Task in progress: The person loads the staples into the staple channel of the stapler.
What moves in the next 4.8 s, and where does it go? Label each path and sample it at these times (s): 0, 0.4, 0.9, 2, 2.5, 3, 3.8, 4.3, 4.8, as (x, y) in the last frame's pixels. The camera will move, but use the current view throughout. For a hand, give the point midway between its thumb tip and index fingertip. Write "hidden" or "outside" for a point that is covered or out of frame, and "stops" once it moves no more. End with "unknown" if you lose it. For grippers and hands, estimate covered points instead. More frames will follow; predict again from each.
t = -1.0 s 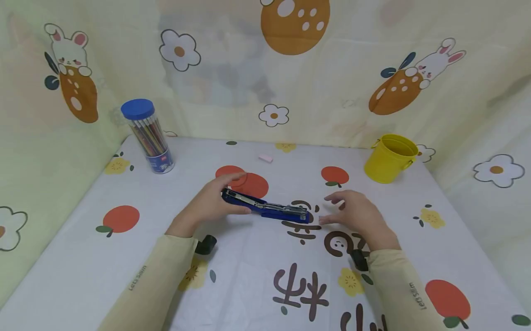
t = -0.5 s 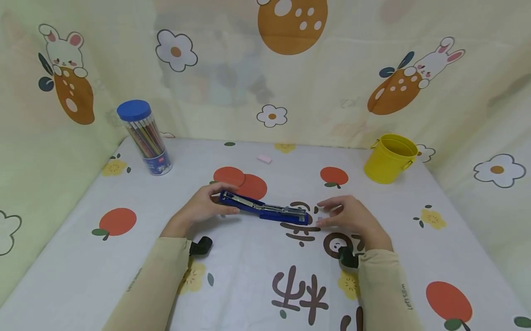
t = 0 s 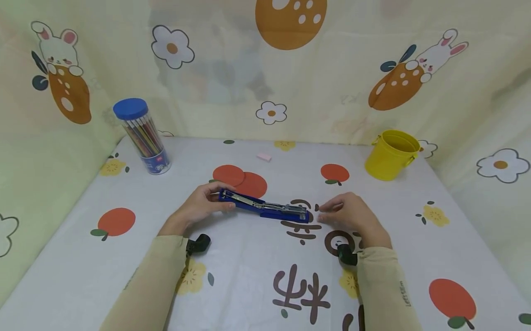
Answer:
small silver strip of staples: hidden (319, 217) (314, 208) (291, 209) (289, 211) hidden hidden hidden hidden
left hand: (245, 196) (244, 195) (244, 195) (244, 195) (244, 195) (244, 195) (245, 195) (246, 193) (258, 183)
right hand: (326, 213) (328, 215) (323, 206) (301, 210) (300, 211) (300, 214) (303, 206) (306, 202) (307, 201)

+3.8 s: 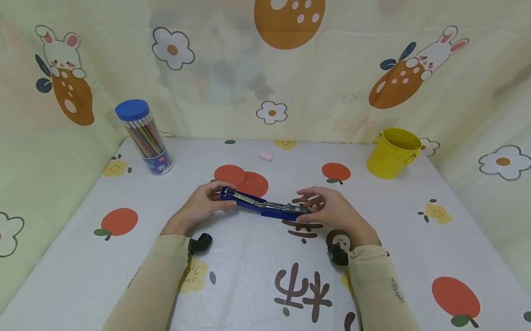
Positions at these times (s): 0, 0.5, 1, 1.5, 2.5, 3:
blue stapler: (267, 208) (268, 207) (270, 205) (280, 205) (292, 209) (288, 209)
left hand: (246, 194) (247, 192) (258, 182) (282, 183) (312, 202) (298, 197)
right hand: (304, 205) (307, 201) (307, 200) (308, 199) (314, 198) (313, 199)

